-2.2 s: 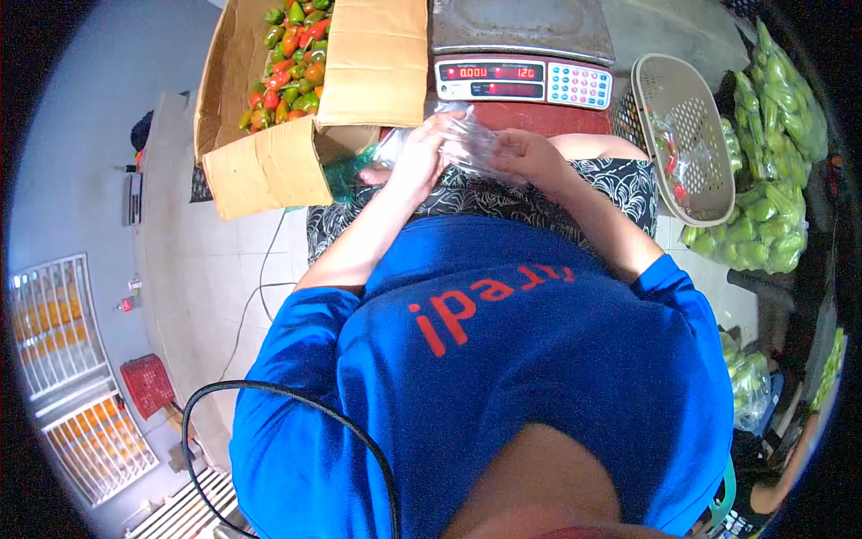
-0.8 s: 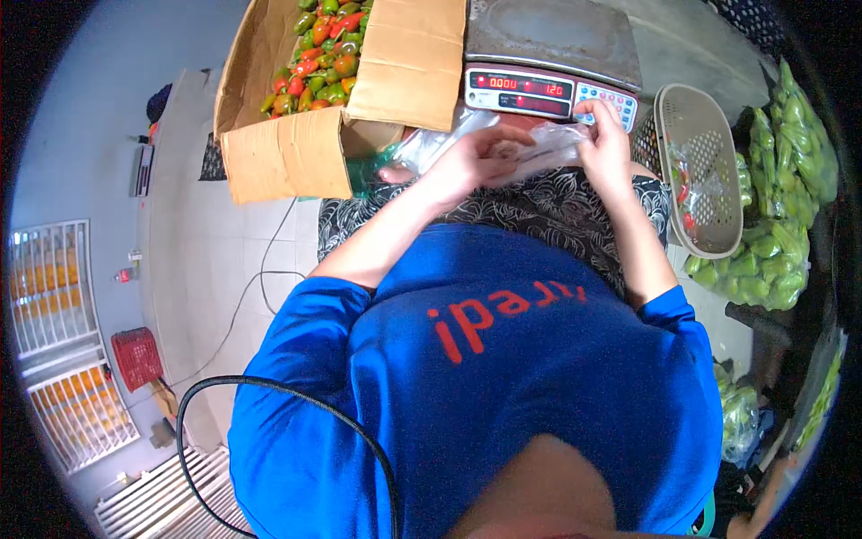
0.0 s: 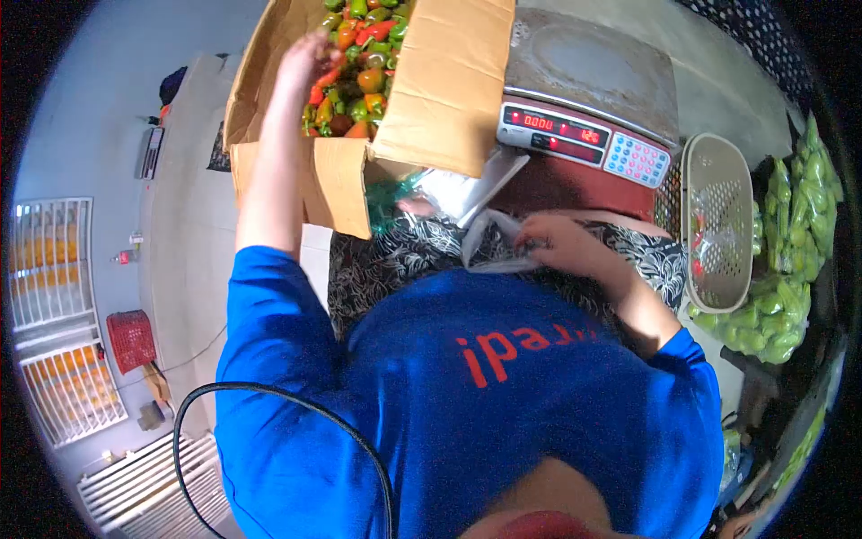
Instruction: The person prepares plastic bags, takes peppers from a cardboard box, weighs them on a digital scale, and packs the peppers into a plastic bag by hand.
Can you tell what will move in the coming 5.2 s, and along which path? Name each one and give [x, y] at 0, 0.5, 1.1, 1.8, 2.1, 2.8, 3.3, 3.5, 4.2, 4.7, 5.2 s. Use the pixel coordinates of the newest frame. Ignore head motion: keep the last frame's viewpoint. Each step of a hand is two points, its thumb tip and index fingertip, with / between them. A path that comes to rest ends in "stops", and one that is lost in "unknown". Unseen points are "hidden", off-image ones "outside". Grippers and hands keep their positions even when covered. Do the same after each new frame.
clear plastic bag: [496, 243] [457, 246] [465, 249] [468, 248] [470, 247] [471, 247] [470, 244] [471, 244] [467, 247] [469, 246] [462, 249]
orange pepper: hidden hidden hidden hidden hidden hidden hidden hidden [330, 101] [393, 86] [472, 75]
left hand: [331, 38]/[336, 39] [376, 95]/[354, 89] [383, 106]/[356, 96] [378, 101]/[356, 95] [374, 106]/[355, 95] [370, 102]/[355, 91] [340, 82]/[329, 80] [355, 94]/[345, 83] [331, 74]/[324, 69] [363, 105]/[348, 101] [477, 9]/outside
right hand: [539, 253]/[520, 242] [489, 261]/[487, 256] [495, 260]/[496, 255] [497, 260]/[496, 254] [499, 260]/[498, 253] [500, 258]/[501, 251] [499, 255]/[501, 249] [500, 254]/[501, 248] [497, 259]/[499, 253] [500, 259]/[500, 250] [489, 273]/[493, 270]

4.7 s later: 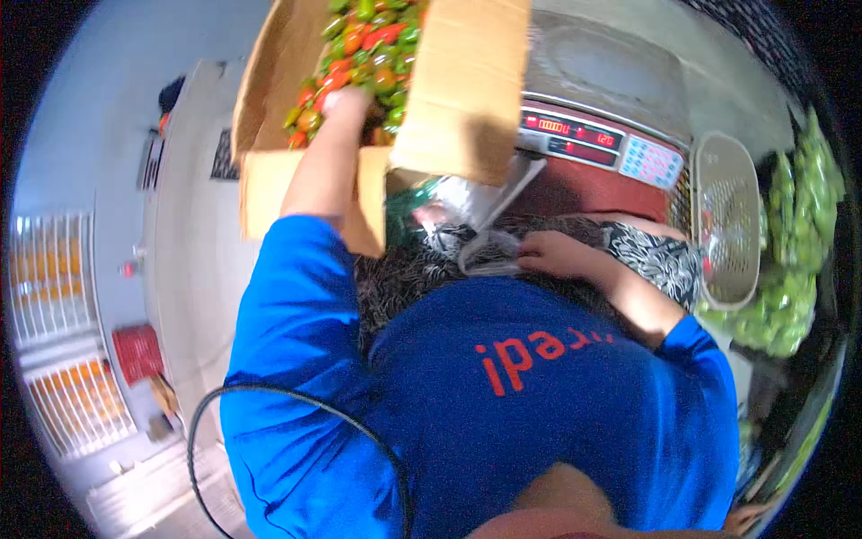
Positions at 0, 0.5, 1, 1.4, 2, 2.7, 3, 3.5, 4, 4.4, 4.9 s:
bright green pepper: hidden outside [603, 81] stops
orange pepper: [407, 91] [488, 80] [574, 80] [574, 55] [540, 67] stops
left hand: [376, 111]/[360, 107] [501, 15]/outside [619, 71]/[588, 53] [583, 27]/[577, 31] [544, 18]/outside [323, 133]/[300, 122] [324, 133]/[310, 124] [329, 112]/[323, 122] [314, 78]/[321, 82] [258, 89]/[277, 89] [321, 118]/[316, 127]
right hand: [522, 265]/[520, 256] [512, 280]/[515, 276] [527, 277]/[526, 271] [524, 274]/[524, 269] [524, 261]/[522, 255] stops

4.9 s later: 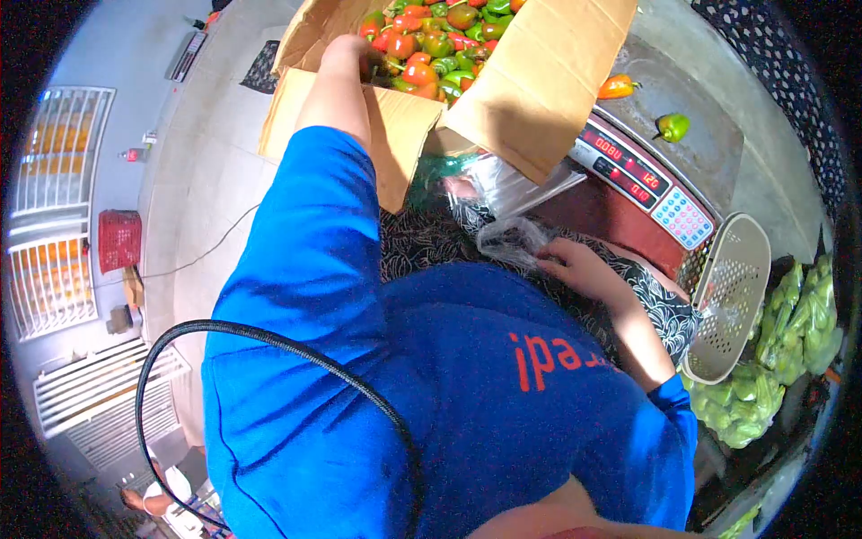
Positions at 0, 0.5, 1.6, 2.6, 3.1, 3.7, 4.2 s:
clear plastic bag: [513, 241] [508, 243] [511, 242] [512, 237] [512, 243] [526, 248] [546, 255]
large olive-green pepper: hidden hidden hidden hidden [576, 15] [680, 98] hidden
small yellow-green pepper: hidden hidden hidden hidden [545, 29] [635, 78] [668, 103]
left hand: [376, 56]/[368, 63] [387, 45]/[384, 57] [387, 45]/[385, 60] [394, 40]/[375, 58] [552, 58]/outside [665, 98]/[686, 72] [663, 108]/[684, 76]
right hand: [542, 267]/[541, 257] [538, 270]/[536, 257] [541, 269]/[537, 257] [543, 260]/[540, 252] [538, 275]/[534, 269] [537, 282]/[536, 272] [553, 291]/[548, 281]

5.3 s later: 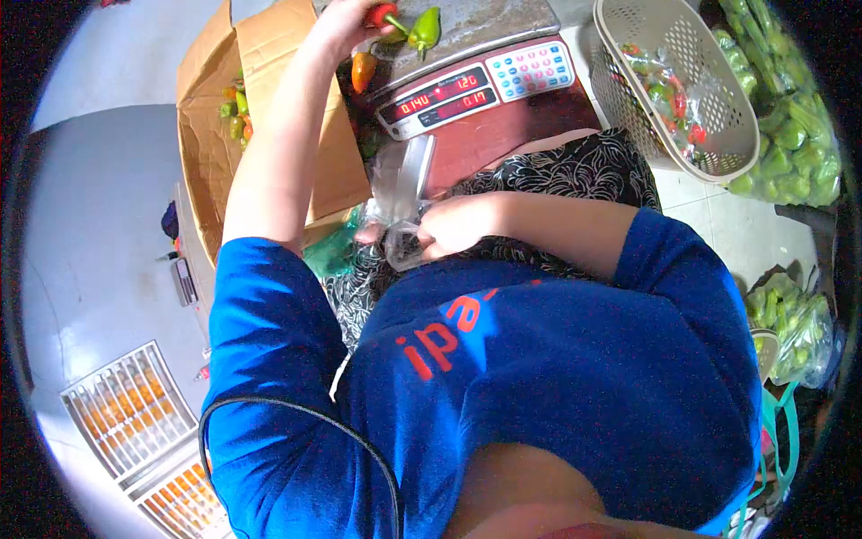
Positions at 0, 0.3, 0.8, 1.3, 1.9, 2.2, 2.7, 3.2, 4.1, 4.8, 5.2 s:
clear plastic bag: [405, 244] [404, 245] [405, 242] [406, 240] [408, 242] [409, 242] [393, 240] [394, 213] [403, 130] [418, 198] [420, 167]
orange pepper: [364, 71] [364, 71] [364, 71] [364, 71] [364, 71] [364, 71] [364, 71] [364, 71] [382, 60] [418, 128] [434, 161]
red pepper: [382, 15] [414, 14] [467, 18] stops
large olive-green pepper: hidden [350, 15] [350, 15] [359, 4] [390, 5] stops
small yellow-green pepper: [392, 36] [392, 36] [392, 36] [392, 36] [400, 35] [397, 39] [234, 144] hidden hidden hidden hidden
left hand: outside [484, 29]/outside outside [378, 9]/[358, 2] [395, 21]/[404, 9] [392, 49]/[390, 20] [253, 138]/[232, 136] [274, 163]/[274, 159] [401, 72]/[356, 32] [437, 184]/[422, 172] [439, 43]/[410, 20]
right hand: [429, 261]/[437, 252] [426, 262]/[434, 250] [428, 268]/[435, 253] [423, 266]/[430, 253] [428, 266]/[434, 254] [429, 259]/[439, 248] [424, 252]/[421, 245] [436, 209]/[417, 204] [432, 149]/[417, 122] [432, 168]/[405, 149] [443, 176]/[436, 158]

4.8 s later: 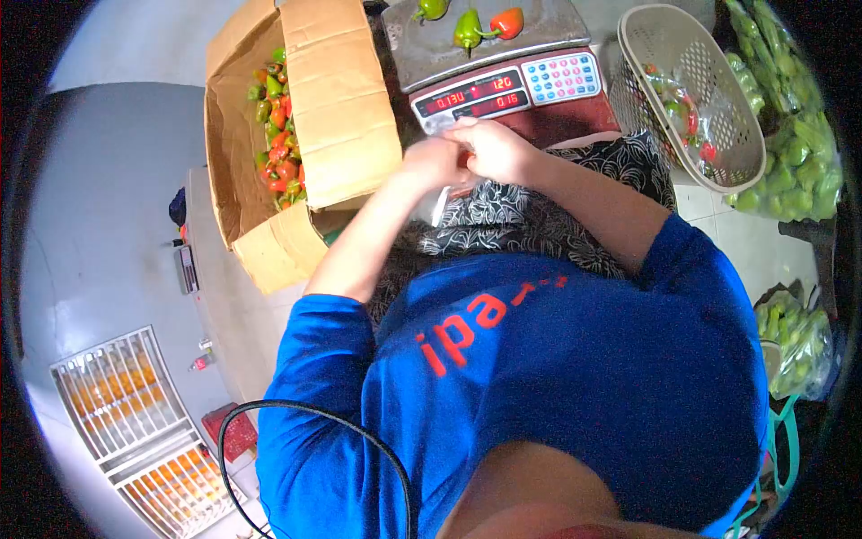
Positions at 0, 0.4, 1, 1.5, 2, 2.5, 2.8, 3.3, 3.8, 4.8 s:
clear plastic bag: [451, 186] [455, 158] [479, 159] [461, 184] [484, 146] [482, 143] [440, 163] [463, 112] [456, 127] [474, 144]
bright green pepper: [467, 30] [468, 25] [459, 132] [481, 142] [502, 153] [499, 153] [497, 150] [492, 142] [493, 151] [493, 166]
orange pepper: [457, 119] [468, 154] hidden hidden [481, 144] [483, 143] hidden hidden hidden hidden
red pepper: [506, 23] [506, 23] [506, 23] [506, 23] [514, 25] [456, 119] [465, 121] [482, 123] [483, 126] [484, 132]
large olive-green pepper: [432, 8] [432, 8] [432, 8] [432, 8] [432, 8] [432, 8] [432, 8] [432, 8] [417, 7] [447, 111]
left hand: [470, 174]/[455, 163] [482, 43]/[455, 19] [466, 149]/[454, 127] [473, 158]/[473, 144] [515, 33]/[510, 14] [452, 124]/[451, 111] [488, 153]/[494, 136] [448, 27]/[438, 13] [420, 17]/[405, 2] [432, 124]/[437, 105]
right hand: [469, 157]/[445, 136] [476, 167]/[470, 151] [474, 146]/[461, 125] [470, 147]/[447, 122] [483, 126]/[466, 117] [485, 119]/[458, 101] [465, 164]/[441, 136] [486, 103]/[467, 62] [470, 115]/[453, 84] [485, 125]/[462, 84]

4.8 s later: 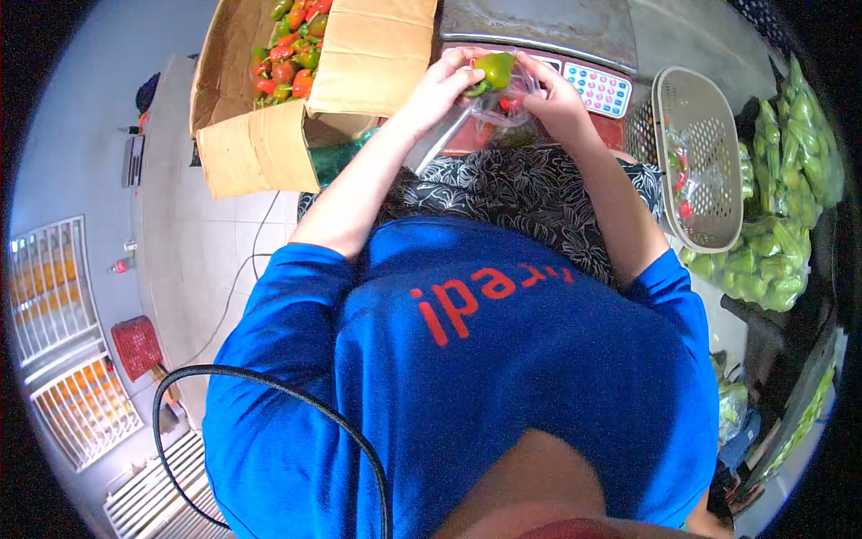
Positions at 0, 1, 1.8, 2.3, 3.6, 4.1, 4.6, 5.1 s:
clear plastic bag: [504, 110] [506, 106] [462, 159] [470, 190] [471, 112] [487, 103] [492, 104] [480, 118]
bright green pepper: [513, 137] hidden hidden hidden [458, 89] [451, 63] [484, 155] [437, 86]
orange pepper: hidden hidden [446, 163] [446, 203] [426, 116] [522, 104] [502, 65] [514, 115]
red pepper: [509, 105] hidden [443, 197] [451, 225] [465, 140] [468, 123] [444, 98] [455, 143]
large olive-green pepper: [493, 70] [511, 128] [512, 170] [513, 204] hidden [507, 70] [512, 115] [471, 95]
left hand: [480, 74]/[489, 59] [495, 123]/[486, 107] [514, 53]/[506, 14] [460, 33]/[455, 2] [445, 127]/[472, 96] [408, 100]/[445, 74] [424, 104]/[442, 85] [398, 93]/[444, 96]
right hand: [523, 98]/[518, 53] [540, 89]/[525, 62] [464, 115]/[454, 93] [449, 151]/[445, 171] [504, 53]/[470, 26] [551, 40]/[508, 28] [545, 45]/[502, 30] [538, 49]/[493, 32]

